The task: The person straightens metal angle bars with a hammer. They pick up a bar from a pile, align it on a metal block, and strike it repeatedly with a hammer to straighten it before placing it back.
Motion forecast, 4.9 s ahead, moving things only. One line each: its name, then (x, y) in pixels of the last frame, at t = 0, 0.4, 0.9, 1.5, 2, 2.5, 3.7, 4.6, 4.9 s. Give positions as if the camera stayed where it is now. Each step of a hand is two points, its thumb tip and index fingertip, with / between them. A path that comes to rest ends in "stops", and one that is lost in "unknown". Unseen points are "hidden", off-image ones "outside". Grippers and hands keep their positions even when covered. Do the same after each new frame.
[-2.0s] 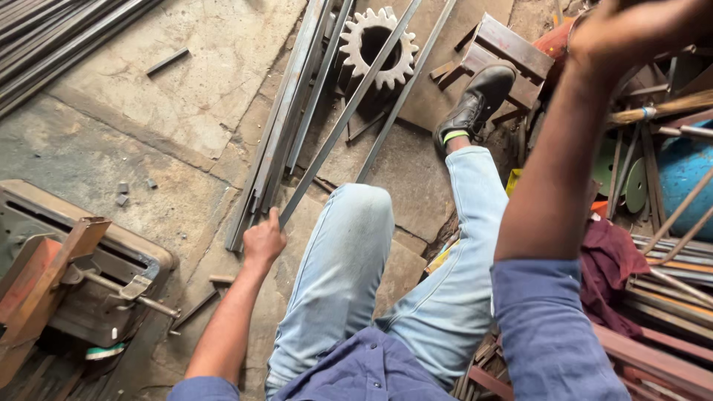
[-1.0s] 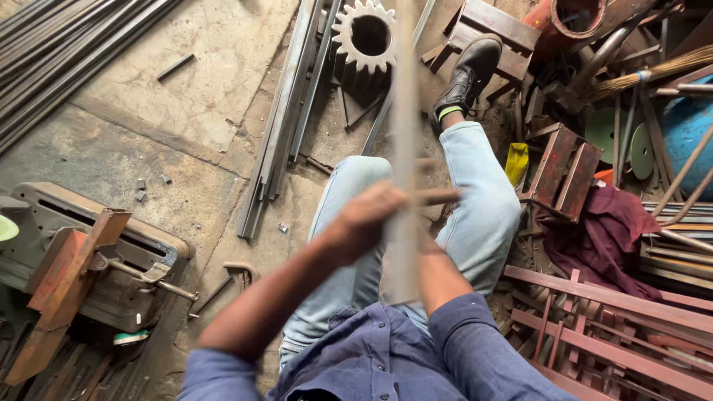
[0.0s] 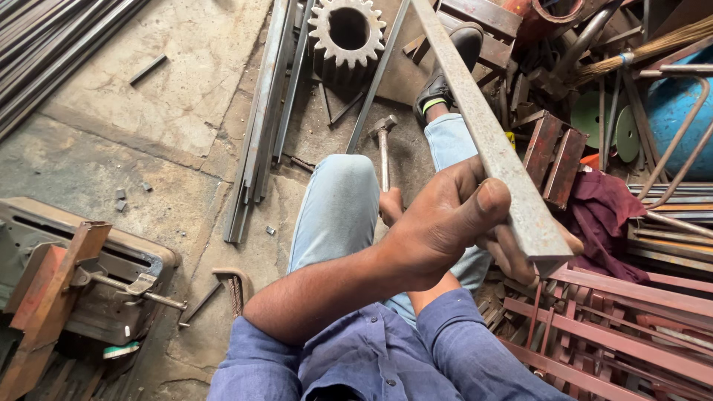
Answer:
hammer with steel head: (384, 159) (414, 99) outside (404, 93) (389, 151) (382, 146) (466, 20) (383, 145) (389, 157)
long grey steel angle bar: (451, 65) (335, 95) (326, 95) (321, 88) (415, 65) (427, 43) (324, 104) (311, 103) (355, 77)
left hand: (486, 196)/(515, 201) (309, 227)/(309, 229) (301, 239)/(304, 232) (289, 245)/(291, 252) (436, 217)/(470, 128) (469, 169)/(507, 123) (283, 277)/(274, 273) (290, 247)/(273, 212) (340, 156)/(358, 115)
right hand: (393, 175)/(389, 192) (405, 147)/(400, 166) (450, 16)/outside (392, 141)/(394, 161) (387, 174)/(390, 192) (391, 180)/(392, 195) (443, 81)/(432, 91) (380, 179)/(386, 186) (389, 180)/(392, 186)

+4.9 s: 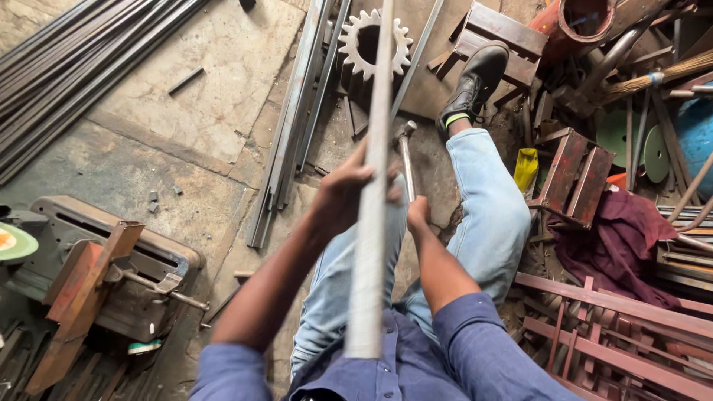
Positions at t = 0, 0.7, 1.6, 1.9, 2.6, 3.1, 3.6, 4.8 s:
hammer with steel head: (408, 169) hidden outside (440, 67) (420, 163) (421, 165) (412, 150) hidden
long grey steel angle bar: (382, 95) (441, 73) (347, 104) (348, 105) (395, 70) (428, 76) (436, 13) (436, 13)
left hand: (368, 171)/(385, 131) (418, 90)/(447, 83) (292, 283)/(285, 297) (292, 282)/(289, 286) (343, 184)/(332, 172) (374, 176)/(374, 171) (282, 260)/(277, 259) (290, 264)/(276, 255)
right hand: (407, 192)/(410, 198) (404, 192)/(407, 201) (467, 33)/(446, 37) (413, 117)/(418, 121) (408, 185)/(404, 194) (407, 188)/(410, 193) (400, 173)/(394, 175) (411, 165)/(413, 160)

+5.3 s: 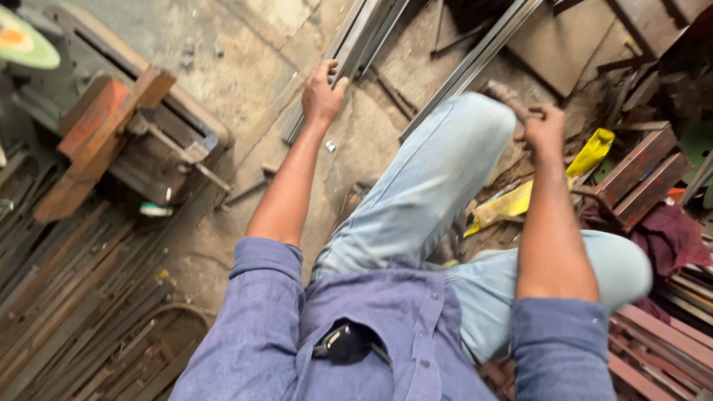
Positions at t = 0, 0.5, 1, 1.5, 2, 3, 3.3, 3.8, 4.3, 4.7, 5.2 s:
hammer with steel head: (515, 106) (525, 104) (522, 100) (529, 95) (525, 98) (531, 98) (527, 101) (526, 99) (521, 103) (523, 106) (527, 109)
left hand: (345, 81)/(334, 64) (343, 55)/(326, 41) (343, 17)/(334, 16) (345, 18)/(333, 21) outside/(323, 9) (450, 7)/outside (408, 30)/(414, 9) (375, 51)/(381, 27) (370, 41)/(377, 17) (349, 38)/(361, 23) (374, 69)/(363, 58)
right hand: (531, 122)/(529, 107) (541, 104)/(550, 100) (539, 109)/(542, 103) (539, 103)/(543, 98) (533, 105)/(534, 104) (538, 103)/(540, 98) (533, 104)/(535, 100) (536, 105)/(533, 105) (521, 113)/(524, 98) (532, 110)/(531, 100) (535, 112)/(538, 104)

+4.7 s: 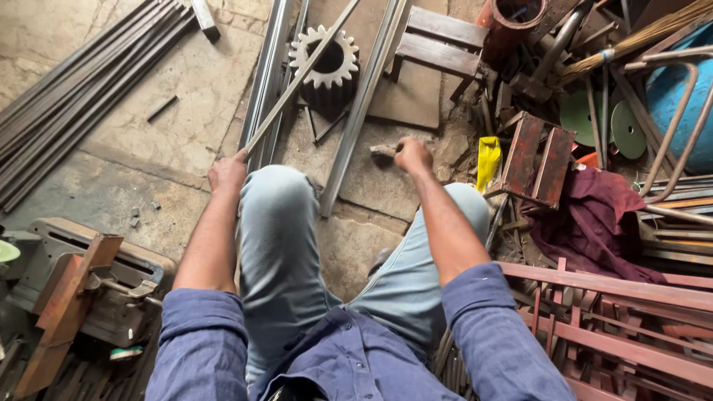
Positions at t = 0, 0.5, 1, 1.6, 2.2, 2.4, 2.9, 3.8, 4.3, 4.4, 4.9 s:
hammer with steel head: (392, 153) (395, 153) (398, 151) (397, 157) (395, 163) (396, 168) (383, 182) (335, 66) outside outside (385, 109)
long grey steel angle bar: (305, 71) (302, 78) (293, 80) (311, 15) (301, 50) (306, 67) (312, 68) (308, 84) (308, 82) (308, 81) (298, 92)
left hand: (238, 164)/(246, 151) (267, 176)/(256, 173) (246, 207)/(264, 220) (328, 100)/(381, 75) (268, 136)/(297, 143) (265, 223)/(259, 238) (278, 179)/(273, 160) (273, 180)/(273, 179) (246, 223)/(245, 223) (244, 227)/(243, 227) (253, 237)/(240, 232)
right hand: (399, 152)/(396, 146) (401, 153)/(401, 147) (404, 153)/(404, 148) (390, 161)/(392, 149) (399, 164)/(405, 155) (400, 172)/(403, 165) (378, 184)/(377, 186) (355, 80)/(367, 75) outside (351, 3)/outside (365, 152)/(371, 165)

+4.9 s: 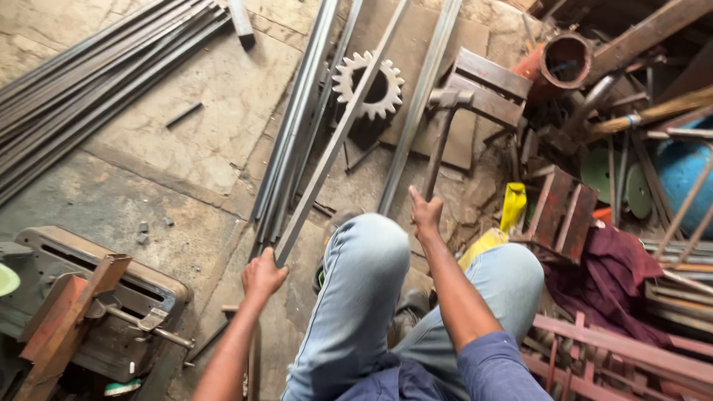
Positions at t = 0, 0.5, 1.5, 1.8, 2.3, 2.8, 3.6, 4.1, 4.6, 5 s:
hammer with steel head: (439, 145) (429, 206) (421, 202) (418, 213) (423, 206) (542, 54) outside (410, 112) (421, 193) (418, 206)
long grey steel angle bar: (350, 114) (415, 133) (384, 114) (349, 113) (353, 115) (351, 109) (339, 121) (344, 149) (355, 106) (360, 102)
left hand: (285, 261)/(271, 253) (403, 214)/(421, 199) (373, 186)/(375, 182) (277, 237)/(273, 203) (337, 161)/(325, 135) (337, 145)/(332, 121) (294, 230)/(286, 207) (295, 261)/(286, 235) (332, 199)/(314, 177) (326, 188)/(319, 177)
right hand: (411, 184)/(416, 198) (424, 229)/(413, 229) (408, 226)/(397, 222) (405, 240)/(404, 245) (407, 235)/(407, 244) (508, 111)/(488, 110) (497, 24)/(478, 36) (402, 159)/(411, 162) (404, 220)/(412, 232) (409, 226)/(415, 234)

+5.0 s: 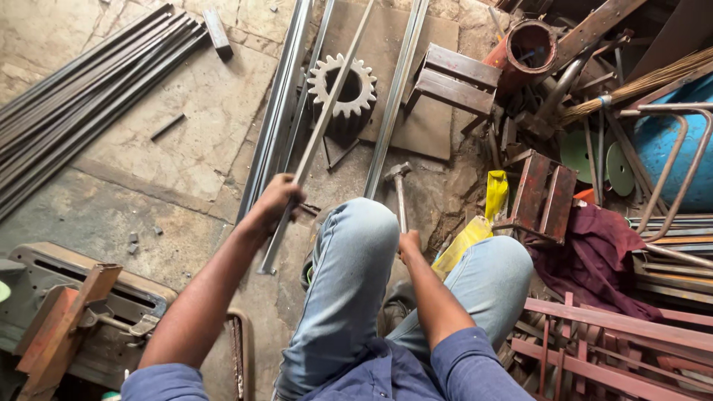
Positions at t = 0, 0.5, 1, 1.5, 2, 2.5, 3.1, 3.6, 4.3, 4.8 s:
hammer with steel head: (401, 204) (400, 190) (400, 173) (399, 154) (489, 3) (437, 22) (390, 78) (408, 181) (407, 193) (406, 201)
long grey steel angle bar: (330, 106) (405, 65) (390, 70) (316, 105) (329, 120) (331, 121) (325, 138) (332, 120) (397, 93) (331, 112)
left hand: (303, 192)/(297, 181) (424, 151)/(454, 118) (394, 132)/(432, 114) (279, 236)/(272, 218) (306, 176)/(295, 169) (285, 199)/(286, 191) (274, 265)/(260, 249) (304, 216)/(327, 222) (404, 156)/(440, 131) (293, 212)/(284, 189)
right hand: (393, 225)/(400, 232) (396, 227)/(396, 231) (395, 223)/(394, 228) (396, 197)/(384, 212) (451, 25)/(445, 25) (426, 63)/(414, 78) (380, 129)/(385, 144) (400, 212)/(398, 229) (399, 224)/(396, 223) (397, 227)/(396, 230)

